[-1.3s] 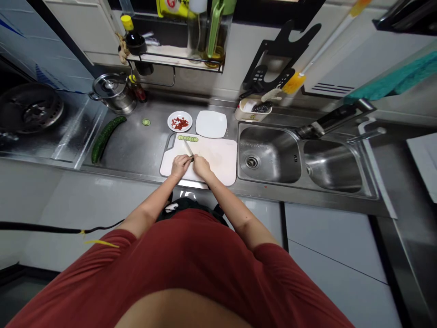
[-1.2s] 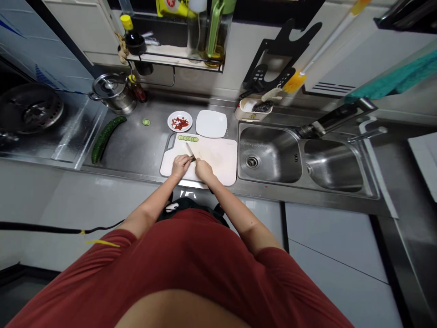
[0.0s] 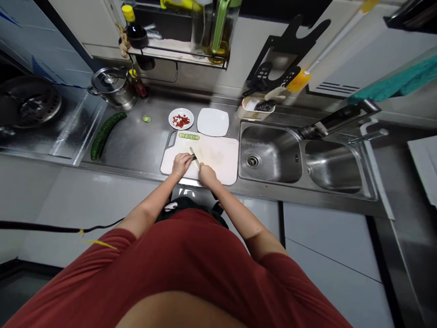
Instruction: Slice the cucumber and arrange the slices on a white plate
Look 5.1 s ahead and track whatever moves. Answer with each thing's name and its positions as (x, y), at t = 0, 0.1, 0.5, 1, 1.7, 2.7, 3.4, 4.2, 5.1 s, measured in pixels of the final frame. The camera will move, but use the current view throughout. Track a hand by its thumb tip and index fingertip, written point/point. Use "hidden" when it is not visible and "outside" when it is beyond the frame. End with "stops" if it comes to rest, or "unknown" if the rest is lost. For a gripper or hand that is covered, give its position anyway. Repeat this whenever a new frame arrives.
kitchen knife with black handle: (197, 161) (196, 160) (192, 152) (196, 160) (191, 151) (192, 153) (197, 161) (201, 168) (215, 168)
thin cucumber slice: hidden hidden hidden hidden hidden hidden hidden (200, 164) (210, 162)
right hand: (203, 171)/(200, 169) (203, 171)/(200, 169) (198, 162)/(196, 160) (203, 171)/(200, 169) (198, 162)/(195, 159) (198, 163)/(196, 161) (203, 172)/(200, 168) (207, 179)/(205, 176) (220, 172)/(218, 166)

